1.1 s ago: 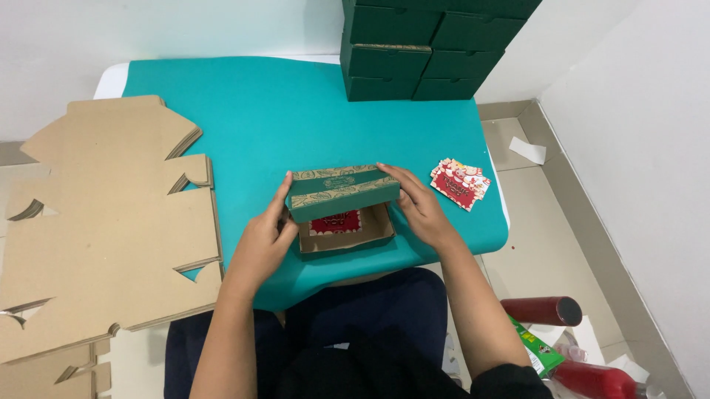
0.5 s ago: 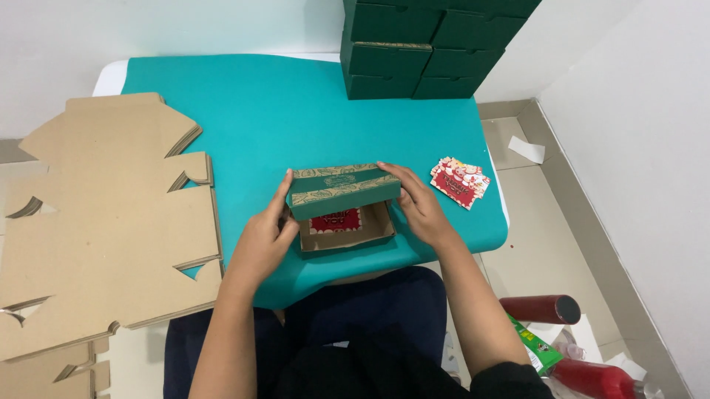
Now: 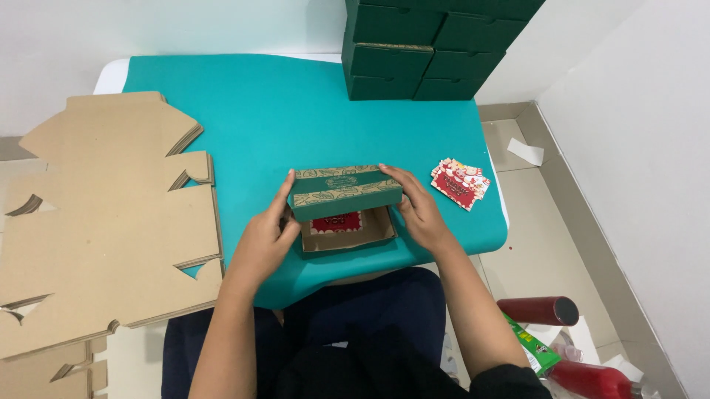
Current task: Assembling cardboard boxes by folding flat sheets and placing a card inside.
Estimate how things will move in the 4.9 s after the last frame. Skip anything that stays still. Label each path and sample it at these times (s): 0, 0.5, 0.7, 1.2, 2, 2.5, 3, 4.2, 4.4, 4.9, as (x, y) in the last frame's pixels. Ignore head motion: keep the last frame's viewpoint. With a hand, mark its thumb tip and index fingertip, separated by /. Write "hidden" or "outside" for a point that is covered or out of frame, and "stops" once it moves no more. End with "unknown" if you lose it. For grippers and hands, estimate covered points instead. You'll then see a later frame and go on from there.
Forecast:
green patterned cardboard box: (345, 208) (345, 208) (345, 209) (346, 208) (346, 209) (346, 209) (344, 208) (343, 210) (343, 209) (399, 83)
left hand: (291, 222)/(294, 176) (291, 221)/(294, 176) (291, 222)/(294, 176) (291, 221)/(294, 176) (291, 221)/(294, 176) (291, 223)/(295, 177) (299, 240)/(298, 187) (319, 251)/(319, 231) (322, 276)/(294, 240) (403, 200)/(338, 133)
right hand: (404, 196)/(380, 167) (405, 197)/(381, 168) (404, 202)/(381, 170) (406, 203)/(381, 169) (405, 201)/(381, 169) (406, 205)/(381, 170) (400, 226)/(382, 181) (386, 240)/(375, 222) (397, 249)/(399, 222) (445, 166)/(476, 123)

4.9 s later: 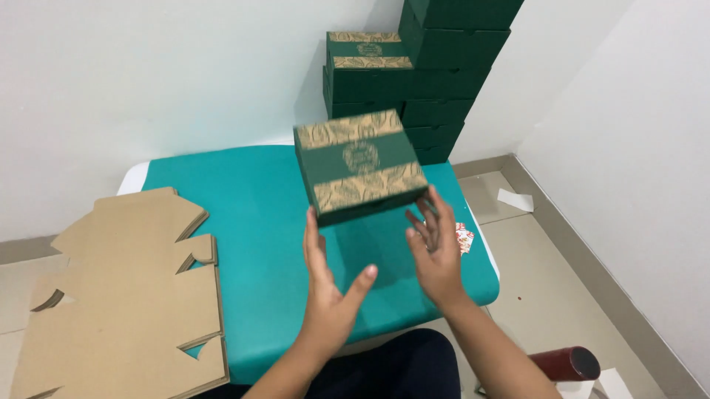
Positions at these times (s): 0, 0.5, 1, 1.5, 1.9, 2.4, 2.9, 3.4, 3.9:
green patterned cardboard box: (361, 166) (368, 43) (369, 31) (368, 51) stops
flat die-cut cardboard sheet: (131, 297) (131, 297) (131, 297) (131, 297) (110, 309) (90, 328) (75, 320) (305, 264) (315, 255)
left hand: (370, 265)/(311, 213) (366, 89)/(320, 55) (351, 67)/(316, 37) (109, 376)/(101, 351) outside outside outside (294, 340)/(290, 336) (345, 346)/(327, 306)
right hand: (411, 230)/(431, 190) (396, 99)/(404, 71) (390, 99)/(394, 69) (287, 314)/(275, 291) (219, 378)/(200, 352) (213, 369)/(204, 370) (223, 338)/(197, 327) (401, 327)/(398, 319) (359, 313)/(345, 300)

